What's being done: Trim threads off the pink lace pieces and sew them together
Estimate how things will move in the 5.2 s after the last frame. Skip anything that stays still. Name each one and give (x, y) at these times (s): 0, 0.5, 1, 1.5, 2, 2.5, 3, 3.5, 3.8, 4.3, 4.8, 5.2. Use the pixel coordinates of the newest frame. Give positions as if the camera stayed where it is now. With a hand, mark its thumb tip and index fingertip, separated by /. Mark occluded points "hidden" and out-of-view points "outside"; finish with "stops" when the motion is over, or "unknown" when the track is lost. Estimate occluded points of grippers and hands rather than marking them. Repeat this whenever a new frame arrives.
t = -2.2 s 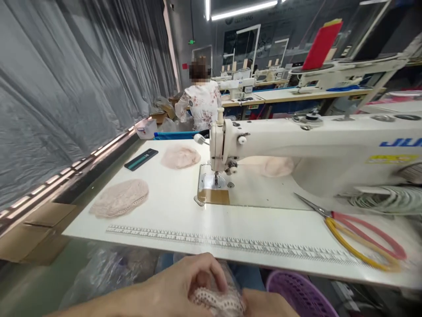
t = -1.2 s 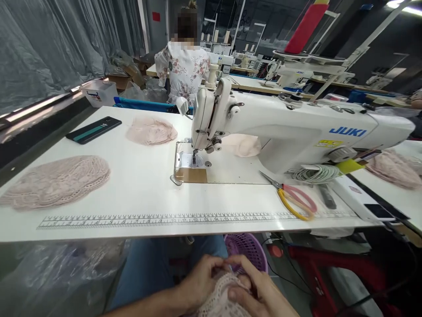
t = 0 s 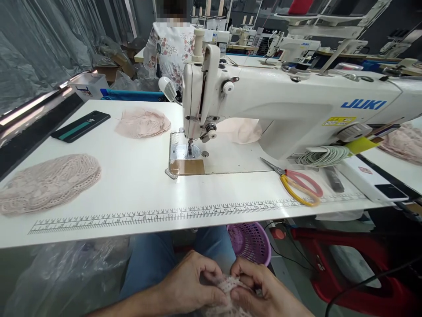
pink lace piece with sheer mesh: (228, 295) (219, 298) (222, 309) (225, 309) (223, 306) (227, 305) (231, 307) outside outside outside outside outside
left hand: (230, 304)/(223, 295) (218, 288)/(219, 297) (212, 299)/(212, 307) outside/(213, 294) outside/(206, 293) outside/(213, 313) (229, 314)/(217, 308) outside/(217, 299) outside outside outside outside
right hand: (229, 292)/(236, 291) (224, 299)/(231, 299) (234, 291)/(247, 307) (235, 294)/(245, 309) (234, 292)/(243, 308) (237, 290)/(250, 307) (239, 295)/(250, 311) (240, 306)/outside outside outside (236, 305)/(245, 312) (234, 310)/outside

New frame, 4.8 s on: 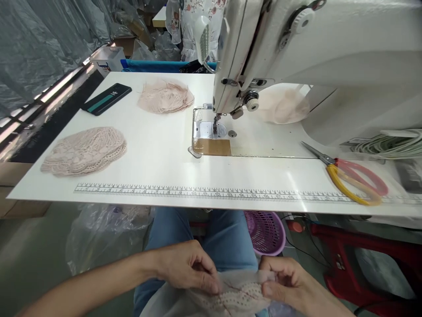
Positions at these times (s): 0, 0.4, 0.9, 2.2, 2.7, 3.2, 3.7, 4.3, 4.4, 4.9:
pink lace piece with sheer mesh: (239, 296) (235, 298) (240, 301) (234, 294) (235, 292) (233, 293) (233, 293) (231, 294) (231, 289) (227, 283)
left hand: (226, 298)/(225, 298) (216, 315)/(221, 300) (238, 312)/(234, 301) (229, 306)/(229, 293) (229, 305)/(228, 291) (224, 306)/(222, 293) (222, 309)/(220, 304) (220, 306)/(224, 297) (221, 303)/(223, 295) (211, 287)/(219, 278)
right hand: (259, 287)/(267, 294) (256, 291)/(264, 299) (249, 295)/(259, 305) (242, 301)/(243, 301) (244, 307)/(247, 300) outside/(242, 292) (246, 302)/(240, 290) (239, 295)/(238, 289) (236, 304)/(233, 296) (244, 275)/(249, 284)

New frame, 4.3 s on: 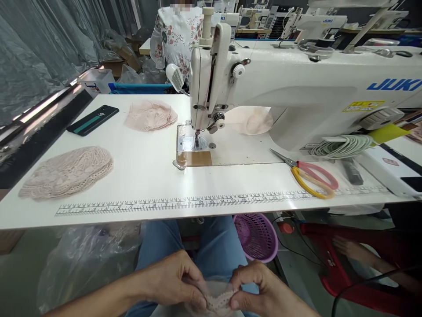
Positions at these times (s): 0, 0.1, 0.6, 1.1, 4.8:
pink lace piece with sheer mesh: (219, 299) (218, 295) (214, 288) (210, 290) (209, 291)
left hand: (207, 313)/(212, 305) (208, 310)/(212, 303) (196, 293)/(207, 286) (196, 312)/(204, 300) (208, 313)/(197, 311)
right hand: (225, 299)/(226, 295) (222, 308)/(221, 302) (229, 278)/(235, 288) (224, 279)/(231, 294) (210, 297)/(210, 296)

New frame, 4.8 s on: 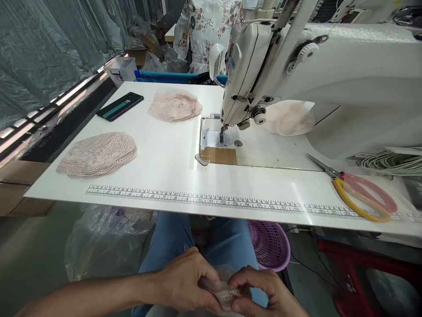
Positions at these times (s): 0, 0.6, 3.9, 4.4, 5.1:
pink lace piece with sheer mesh: (226, 295) (221, 296) (214, 279) (217, 258) (205, 266)
left hand: outside/(213, 312) outside (212, 286)/(205, 284) (205, 257)/(212, 245) (210, 263)/(197, 273)
right hand: (227, 301)/(226, 300) (223, 293)/(227, 303) unknown

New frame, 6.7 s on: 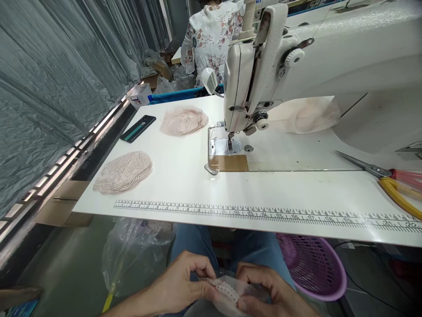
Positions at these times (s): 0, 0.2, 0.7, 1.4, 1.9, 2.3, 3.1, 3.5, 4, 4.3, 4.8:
pink lace piece with sheer mesh: (228, 295) (228, 294) (229, 297) (228, 295) (229, 298) (226, 297) (226, 296) (228, 296) (231, 300) (234, 301) (231, 310)
left hand: (223, 295)/(217, 291) (231, 302)/(228, 294) (231, 290)/(224, 291) (228, 295)/(224, 292) (231, 301)/(227, 295) (231, 304)/(225, 296) (230, 310)/(224, 297) (234, 302)/(229, 304) (227, 293)/(227, 297) (225, 294)/(227, 295) (225, 304)/(226, 299)
right hand: (235, 301)/(251, 311) (235, 301)/(250, 313) (233, 284)/(247, 303) (233, 298)/(246, 307) (239, 306)/(249, 312) (229, 290)/(239, 302) (232, 287)/(243, 303) (231, 289)/(243, 304) (240, 309)/outside (251, 312)/outside outside

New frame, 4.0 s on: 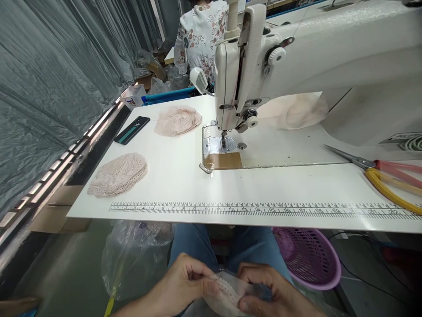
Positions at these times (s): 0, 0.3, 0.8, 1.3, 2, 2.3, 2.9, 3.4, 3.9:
pink lace piece with sheer mesh: (228, 294) (230, 295) (228, 304) (231, 303) stops
left hand: (223, 287)/(224, 292) (221, 289)/(224, 290) (222, 298)/(224, 294) (225, 295)/(227, 297) (234, 299)/(233, 300) (235, 303)/(235, 306) (234, 296)/(231, 302) (231, 297)/(228, 303) (234, 300)/(230, 302)
right hand: (237, 302)/(248, 309) (247, 305)/(254, 313) outside outside (229, 292)/(242, 301) (232, 291)/(243, 301) (235, 283)/(247, 302) (233, 291)/(246, 305) (231, 296)/(244, 305)

